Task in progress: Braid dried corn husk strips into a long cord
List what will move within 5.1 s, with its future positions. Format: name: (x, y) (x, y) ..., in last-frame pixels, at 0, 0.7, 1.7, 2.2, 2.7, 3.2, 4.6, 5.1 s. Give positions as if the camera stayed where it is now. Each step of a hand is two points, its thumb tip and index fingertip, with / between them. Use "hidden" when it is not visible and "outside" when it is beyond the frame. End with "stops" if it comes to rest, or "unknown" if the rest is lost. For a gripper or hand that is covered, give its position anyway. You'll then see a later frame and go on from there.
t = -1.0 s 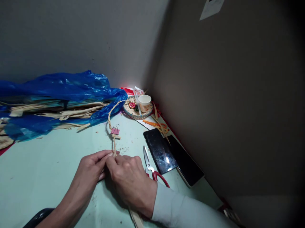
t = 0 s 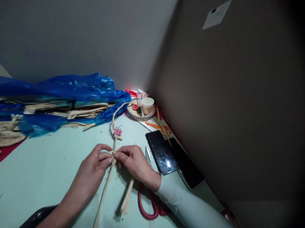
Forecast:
dried corn husk strip: (163, 129) (163, 129) (163, 129) (163, 129) (163, 129) (163, 129) (163, 129) (161, 122)
left hand: (116, 156)/(112, 151) (120, 171)/(124, 174) (119, 155)/(114, 166) (117, 156)/(115, 161) (117, 157)/(116, 165) (112, 167)/(115, 178) (121, 158)/(115, 158) (121, 156)/(115, 159)
right hand: (115, 155)/(117, 165) (115, 155)/(111, 159) (126, 162)/(123, 163) (117, 176)/(114, 171) (114, 157)/(121, 169) (116, 159)/(114, 169) (130, 156)/(129, 157) (167, 129)/(162, 122)

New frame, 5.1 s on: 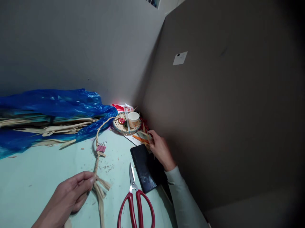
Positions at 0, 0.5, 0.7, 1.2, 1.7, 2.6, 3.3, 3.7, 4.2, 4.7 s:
dried corn husk strip: (145, 136) (124, 149) (111, 159) (101, 177) (99, 178) (99, 177) (99, 176) (99, 177) (99, 178) (136, 196)
right hand: (151, 142)/(146, 136) (122, 154)/(123, 158) (115, 163)/(114, 173) (105, 182)/(108, 190) (104, 192)/(104, 196) (101, 179)/(103, 187) (102, 176)/(102, 178) (102, 176)/(102, 186) (102, 179)/(102, 190) (99, 187)/(93, 189)

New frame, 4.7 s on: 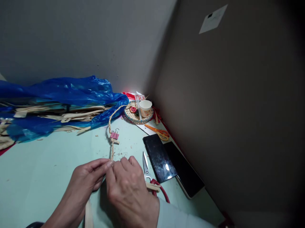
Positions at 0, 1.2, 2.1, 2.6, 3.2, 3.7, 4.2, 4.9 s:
braided corn husk cord: (112, 150) (108, 151) (107, 154) (109, 154) (108, 154) (110, 154) (106, 154) (109, 153)
left hand: (117, 168)/(111, 166) (108, 164)/(106, 159) (107, 174)/(107, 184) (102, 171)/(104, 178) (113, 167)/(110, 176) (111, 170)/(105, 185) (109, 170)/(106, 180) unknown
right hand: (114, 174)/(108, 175) (107, 166)/(109, 175) (107, 168)/(112, 183) (106, 167)/(107, 182) (112, 172)/(110, 187) (116, 185)/(111, 188) (108, 173)/(112, 183) (110, 171)/(116, 186)

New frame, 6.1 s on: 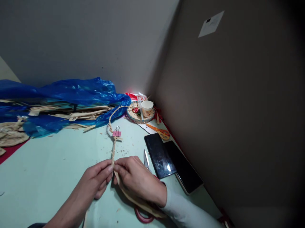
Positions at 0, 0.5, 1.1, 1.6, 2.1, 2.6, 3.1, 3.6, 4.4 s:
left hand: (118, 166)/(114, 170) (116, 168)/(107, 182) (113, 168)/(110, 177) (109, 172)/(102, 190) (106, 182)/(109, 191) (105, 169)/(105, 173) (117, 170)/(112, 178) (116, 172)/(113, 177) (112, 171)/(109, 168)
right hand: (117, 168)/(115, 182) (118, 181)/(116, 185) (116, 162)/(116, 171) (111, 168)/(112, 181) (111, 170)/(123, 181) (109, 173)/(110, 185) (116, 172)/(117, 184) (113, 188)/(111, 184) (109, 173)/(107, 180)

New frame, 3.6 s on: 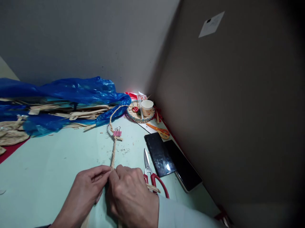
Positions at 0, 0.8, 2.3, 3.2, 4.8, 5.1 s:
left hand: (117, 171)/(114, 176) (113, 170)/(110, 167) (110, 180)/(109, 181) (107, 174)/(107, 176) (114, 176)/(109, 191) (113, 179)/(111, 192)
right hand: (114, 187)/(112, 183) (110, 171)/(108, 179) (113, 171)/(114, 186) (113, 175)/(111, 180) (116, 184)/(115, 187) (114, 181)/(116, 187)

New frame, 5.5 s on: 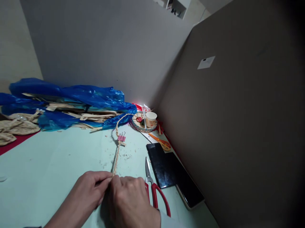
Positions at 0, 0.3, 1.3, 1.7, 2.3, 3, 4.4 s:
left hand: (118, 178)/(114, 194) (118, 177)/(115, 187) (109, 177)/(105, 187) unknown
right hand: (118, 196)/(113, 192) (104, 198)/(108, 191) (114, 179)/(119, 197) (114, 183)/(105, 193) (114, 182)/(118, 196) (111, 186)/(108, 195) (110, 183)/(110, 188)

